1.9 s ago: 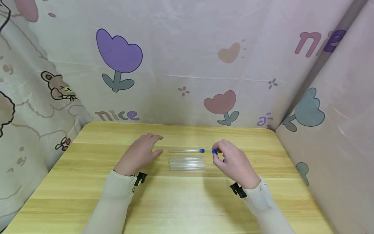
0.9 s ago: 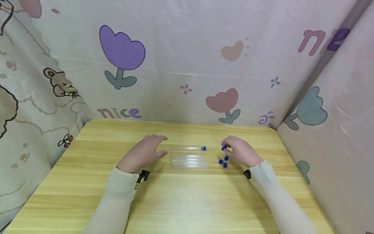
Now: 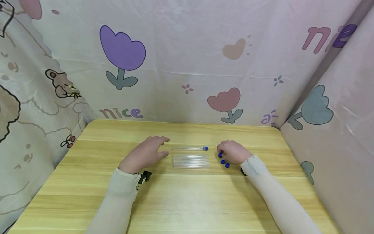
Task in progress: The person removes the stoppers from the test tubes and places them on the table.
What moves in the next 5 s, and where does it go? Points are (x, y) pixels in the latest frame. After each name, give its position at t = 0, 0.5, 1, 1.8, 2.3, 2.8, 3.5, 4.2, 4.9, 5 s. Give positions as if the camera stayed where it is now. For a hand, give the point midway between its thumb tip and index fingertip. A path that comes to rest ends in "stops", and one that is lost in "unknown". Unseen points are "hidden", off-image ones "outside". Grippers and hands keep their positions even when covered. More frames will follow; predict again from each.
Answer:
clear test tube: (188, 149) (188, 149) (188, 149) (188, 149) (188, 149) (188, 149) (190, 149) (189, 138) (196, 146) (196, 146)
blue stopper: (206, 149) (206, 149) (206, 149) (206, 149) (206, 149) (206, 149) (208, 149) (208, 134) (220, 145) (220, 145)
left hand: (164, 148) (165, 149) (165, 147) (166, 146) (168, 147) (170, 147) (173, 150) (170, 144) (171, 148) (171, 149)
right hand: (218, 156) (218, 157) (217, 146) (221, 145) (221, 145) (221, 145) (220, 147) (220, 144) (214, 147) (214, 148)

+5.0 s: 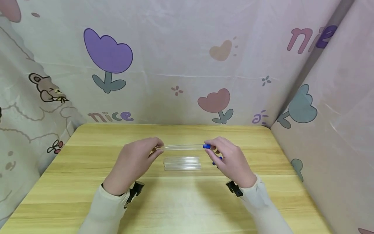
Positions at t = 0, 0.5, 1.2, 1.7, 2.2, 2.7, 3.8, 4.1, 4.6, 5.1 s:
blue stopper: (207, 146) (205, 148) (204, 148) (204, 148) (204, 147) (206, 146) (203, 153) (202, 154) (203, 152) (206, 148)
left hand: (159, 151) (160, 155) (162, 158) (161, 154) (162, 152) (163, 155) (159, 153) (158, 152) (159, 151) (162, 153)
right hand: (201, 149) (200, 150) (199, 150) (199, 150) (200, 150) (201, 148) (197, 156) (196, 157) (197, 156) (201, 152)

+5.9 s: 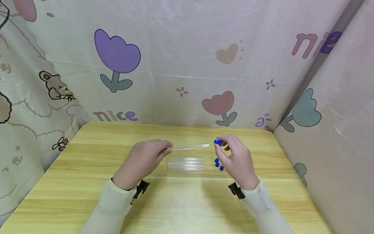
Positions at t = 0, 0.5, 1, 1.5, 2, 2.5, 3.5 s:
clear test tube: (189, 147) (189, 147) (188, 149) (189, 150) (189, 154) (187, 156) (185, 155)
left hand: (167, 151) (168, 151) (167, 152) (171, 151) (173, 154) (169, 156) (157, 136)
right hand: (213, 143) (214, 143) (212, 147) (212, 147) (212, 146) (211, 147) (208, 150)

